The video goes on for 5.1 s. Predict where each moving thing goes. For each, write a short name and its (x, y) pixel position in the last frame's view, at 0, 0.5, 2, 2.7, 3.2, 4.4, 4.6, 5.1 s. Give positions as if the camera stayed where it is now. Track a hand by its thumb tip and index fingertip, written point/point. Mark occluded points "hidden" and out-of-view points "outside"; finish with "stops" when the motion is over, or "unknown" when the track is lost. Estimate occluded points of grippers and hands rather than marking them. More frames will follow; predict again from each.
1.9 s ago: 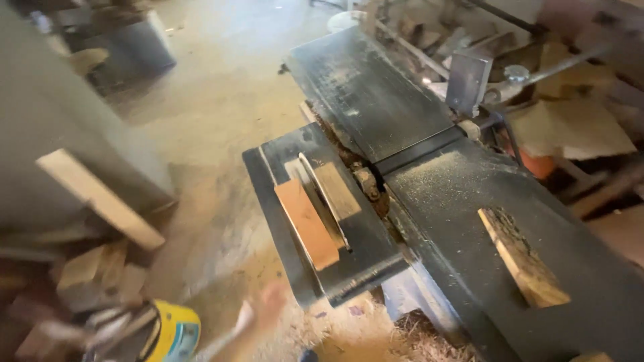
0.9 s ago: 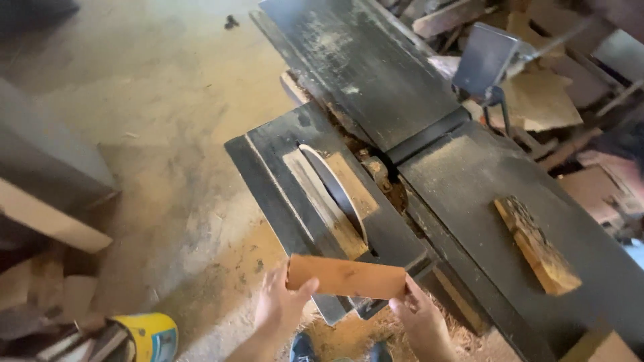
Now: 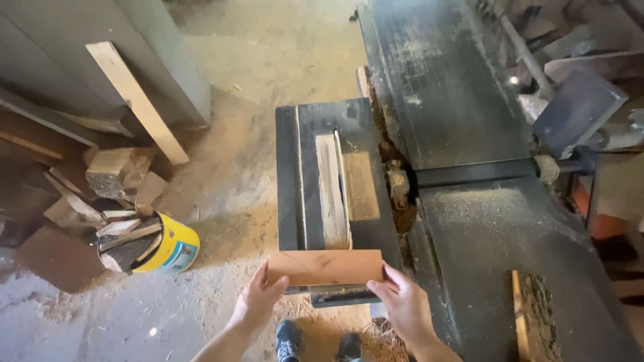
orange-brown wooden block: (325, 267) (321, 264) (325, 265) (324, 266) (321, 266) (323, 264) (323, 264) (308, 308)
left hand: (285, 277)/(267, 260) (287, 282)/(264, 243) (312, 290)/(306, 247) (312, 290)/(306, 247) (321, 293)/(343, 262) (325, 286)/(345, 260) (326, 285)/(344, 260) (304, 301)/(283, 280)
right hand: (370, 284)/(383, 262) (391, 319)/(392, 297) (372, 278)/(380, 270) (371, 278)/(378, 271) (370, 278)/(378, 274) (371, 276)/(379, 272) (370, 276)/(379, 273) (333, 330)/(337, 309)

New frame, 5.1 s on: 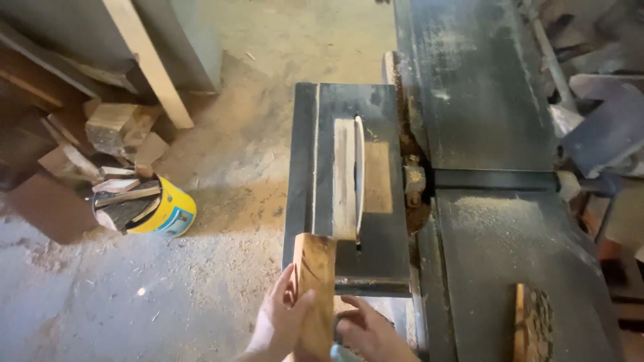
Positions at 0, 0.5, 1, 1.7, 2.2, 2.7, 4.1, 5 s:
orange-brown wooden block: (313, 297) (367, 290) (384, 272) (298, 286) (288, 253) (315, 251) (325, 251) (323, 241)
left hand: (312, 289)/(291, 264) (342, 317)/(330, 301) (349, 323)/(339, 295) (310, 273)/(297, 231) (278, 260)/(286, 228) (281, 265)/(301, 232) (294, 264)/(299, 235) (292, 256)/(301, 223)
right hand: (340, 323)/(342, 301) (415, 321)/(382, 271) (400, 309)/(397, 247) (294, 344)/(307, 287) (266, 299)/(286, 271) (283, 245)/(306, 225) (303, 228)/(306, 234) (308, 222)/(306, 230)

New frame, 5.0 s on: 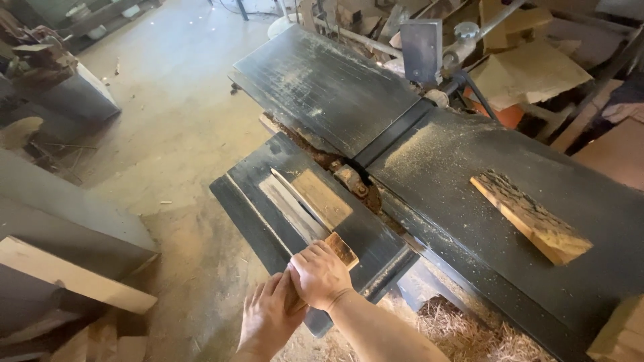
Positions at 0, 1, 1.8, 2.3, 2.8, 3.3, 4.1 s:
orange-brown wooden block: (318, 268) (315, 263) (313, 262) (311, 260) (309, 259) (304, 259) (301, 258)
left hand: (307, 304)/(291, 272) (306, 299)/(288, 267) (301, 295)/(288, 265) (299, 293)/(286, 262) (298, 289)/(284, 259) (294, 288)/(281, 258) (292, 288)/(279, 254)
right hand: (293, 264)/(297, 272) (288, 258)/(296, 269) (287, 254)/(293, 264) (285, 252)/(292, 261) (281, 251)/(289, 259) (279, 250)/(286, 258) (274, 249)/(283, 257)

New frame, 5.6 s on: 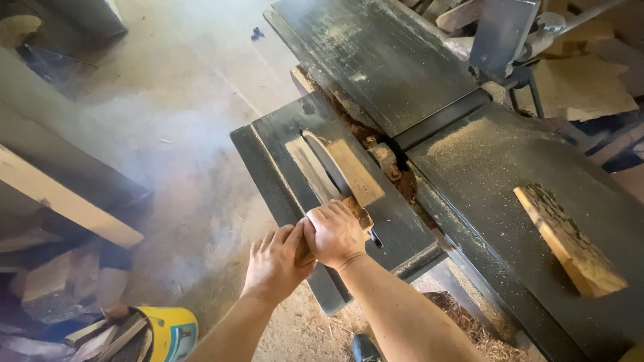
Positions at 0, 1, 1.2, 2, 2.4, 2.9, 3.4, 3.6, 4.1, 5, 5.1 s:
orange-brown wooden block: (330, 230) (327, 227) (327, 227) (327, 226) (326, 226) (325, 224) (324, 224) (324, 223) (327, 226) (342, 259) (341, 258)
left hand: (313, 262)/(303, 223) (312, 258)/(302, 220) (313, 257)/(302, 219) (306, 256)/(302, 222) (307, 256)/(300, 221) (307, 256)/(298, 218) (305, 257)/(299, 217) (306, 258)/(300, 217) (308, 260)/(301, 220) (323, 293)/(315, 250) (324, 292)/(313, 248)
right hand: (305, 217)/(313, 227) (304, 214)/(311, 224) (304, 213)/(311, 223) (302, 213)/(310, 220) (302, 213)/(308, 219) (302, 211)/(307, 218) (300, 210)/(307, 216) (300, 210)/(308, 216) (300, 214)/(309, 220) (318, 247)/(322, 255) (318, 247)/(322, 254)

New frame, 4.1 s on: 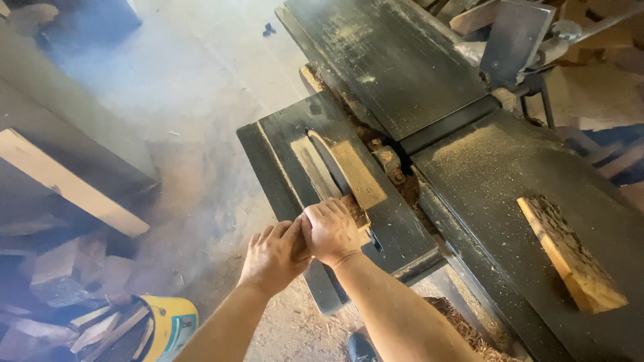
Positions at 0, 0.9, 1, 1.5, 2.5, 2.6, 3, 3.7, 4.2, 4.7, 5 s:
orange-brown wooden block: (327, 227) (340, 261) (339, 259) (338, 242) (322, 218) (322, 215) (321, 220) (330, 317) (381, 323) (417, 288) (415, 272)
left hand: (307, 260)/(302, 220) (320, 293)/(314, 250) (321, 292)/(312, 249) (317, 273)/(310, 232) (304, 253)/(297, 215) (301, 251)/(295, 212) (301, 253)/(294, 219) (299, 360)/(282, 314) (355, 327)/(371, 311) (382, 297)/(376, 301) (386, 300)/(370, 306)
right hand: (301, 215)/(310, 221) (317, 248)/(321, 256) (317, 248)/(320, 255) (314, 227)/(318, 234) (299, 205)/(306, 212) (298, 205)/(303, 211) (298, 210)/(302, 221) outside/(371, 353) (422, 347)/(402, 321) (454, 281)/(430, 266) (450, 259)/(429, 247)

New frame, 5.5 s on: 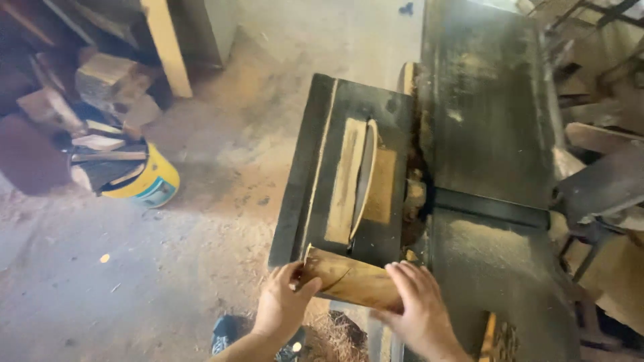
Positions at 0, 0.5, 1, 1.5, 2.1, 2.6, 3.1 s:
orange-brown wooden block: (360, 283) (372, 274) (368, 270) (366, 267) (368, 268) (368, 270) (375, 272)
left hand: (316, 279)/(300, 265) (322, 285)/(318, 269) (319, 278)/(318, 264) (319, 276)/(317, 263) (329, 274)/(315, 264) (331, 268)/(318, 285) (340, 271)/(326, 273)
right hand: (367, 316)/(389, 266) (386, 301)/(397, 248) (367, 295)/(389, 248) (365, 293)/(387, 247) (366, 298)/(390, 248) (366, 297)/(391, 250) (373, 301)/(397, 250)

